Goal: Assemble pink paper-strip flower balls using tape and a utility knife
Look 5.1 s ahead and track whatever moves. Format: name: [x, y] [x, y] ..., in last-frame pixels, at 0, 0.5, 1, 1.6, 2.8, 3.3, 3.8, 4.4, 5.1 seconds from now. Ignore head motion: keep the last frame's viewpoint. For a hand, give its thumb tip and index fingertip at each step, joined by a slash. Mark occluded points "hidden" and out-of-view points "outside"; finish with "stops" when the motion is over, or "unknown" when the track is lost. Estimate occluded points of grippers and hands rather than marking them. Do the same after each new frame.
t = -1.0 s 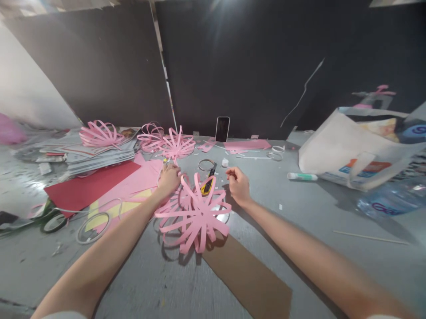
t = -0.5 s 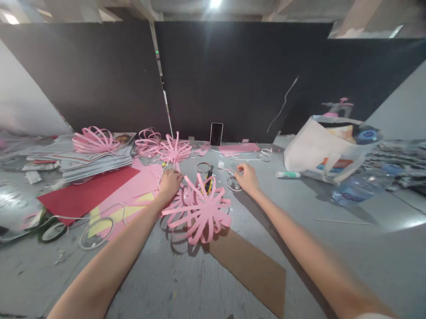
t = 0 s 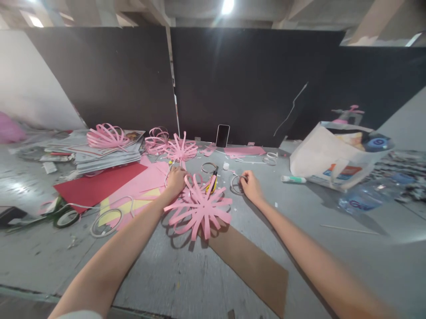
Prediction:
pink paper-strip flower ball: [200, 207] [200, 205] [202, 201] [206, 201] stops
thin white tape roll: [238, 184] [234, 182] [232, 179] [232, 180] [235, 170] [217, 165] [225, 163] [222, 164] [214, 172]
left hand: [186, 176]/[190, 178] [186, 173]/[189, 172] [187, 172]/[186, 175] [189, 167]/[187, 159] [186, 169]/[188, 167] [185, 164]/[188, 169] stops
right hand: [242, 179]/[241, 177] [239, 177]/[236, 182] [238, 177]/[236, 184] [237, 178]/[236, 184] [238, 165]/[237, 174] [226, 158]/[222, 170] [221, 162]/[218, 158] [218, 165]/[215, 160] [209, 165]/[210, 174]

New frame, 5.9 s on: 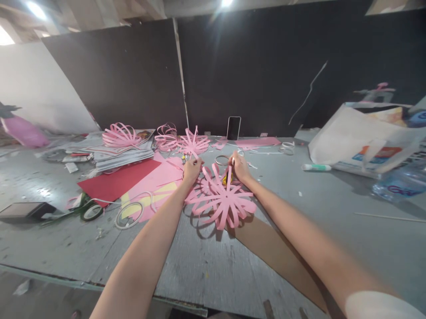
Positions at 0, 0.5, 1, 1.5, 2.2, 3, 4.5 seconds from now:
right hand: [233, 151]/[230, 164] [233, 151]/[229, 153] [228, 154]/[224, 159] [228, 157]/[224, 153] [230, 154]/[229, 157] [228, 156]/[226, 156] [227, 161]/[221, 151]

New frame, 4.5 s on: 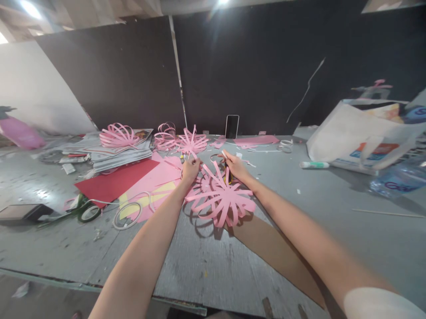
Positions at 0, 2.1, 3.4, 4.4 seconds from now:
thin white tape roll: [226, 159] [220, 161] [218, 165] [207, 162]
right hand: [225, 159]/[219, 150] [224, 164]/[216, 159] [226, 165]/[215, 158] [212, 161]/[210, 155]

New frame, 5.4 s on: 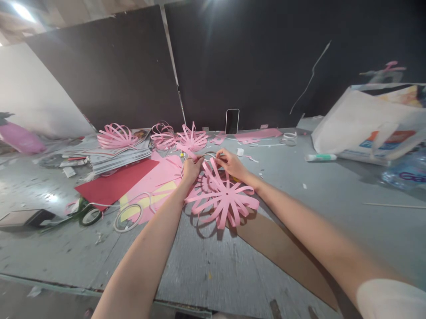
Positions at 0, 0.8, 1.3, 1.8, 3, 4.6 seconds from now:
thin white tape roll: [209, 161] [209, 161] [210, 161] [210, 160] [210, 160] [218, 159]

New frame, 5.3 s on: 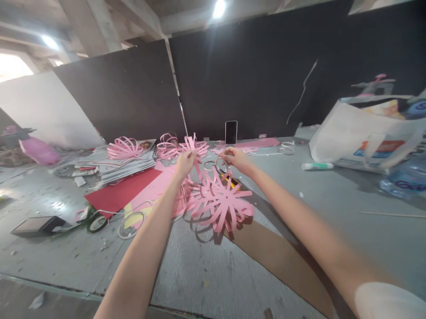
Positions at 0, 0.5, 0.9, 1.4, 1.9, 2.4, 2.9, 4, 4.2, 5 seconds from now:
thin white tape roll: [222, 164] [223, 164] [226, 161] [233, 164] [229, 174] [229, 172] [228, 171] [236, 166] stops
left hand: [197, 150]/[200, 158] [202, 153]/[205, 152] [201, 148]/[205, 153] [194, 153]/[205, 150] [202, 156]/[214, 152] [215, 151]/[214, 160] [217, 160]/[213, 164] [215, 166]/[217, 166] stops
right hand: [219, 156]/[222, 157] [218, 152]/[222, 150] [220, 148]/[219, 145] [219, 153]/[218, 153] [210, 165]/[212, 166] [211, 162]/[215, 164] [211, 160]/[216, 162] [220, 170]/[209, 145] [218, 172]/[206, 146] [217, 172]/[206, 152]

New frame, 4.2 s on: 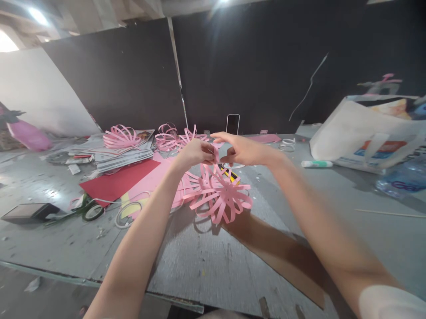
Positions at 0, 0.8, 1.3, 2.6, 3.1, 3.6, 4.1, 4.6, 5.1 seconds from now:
thin white tape roll: [238, 160] [237, 161] [236, 163] [237, 161] [235, 159] [234, 162] [229, 152] [227, 150] [227, 149]
left hand: [216, 160]/[220, 159] [217, 161]/[222, 159] [217, 162]/[222, 159] [223, 160]/[225, 154] [221, 156]/[221, 150] [221, 157]/[223, 153] [222, 153]/[221, 153] [222, 150]/[223, 152] [222, 146]/[224, 153]
right hand: [220, 165]/[209, 138] [219, 165]/[208, 143] [217, 164]/[208, 147] [219, 157]/[210, 146] [225, 155]/[217, 142] [225, 157]/[221, 153] [221, 150]/[219, 146] [221, 145]/[220, 141] [223, 139]/[224, 136]

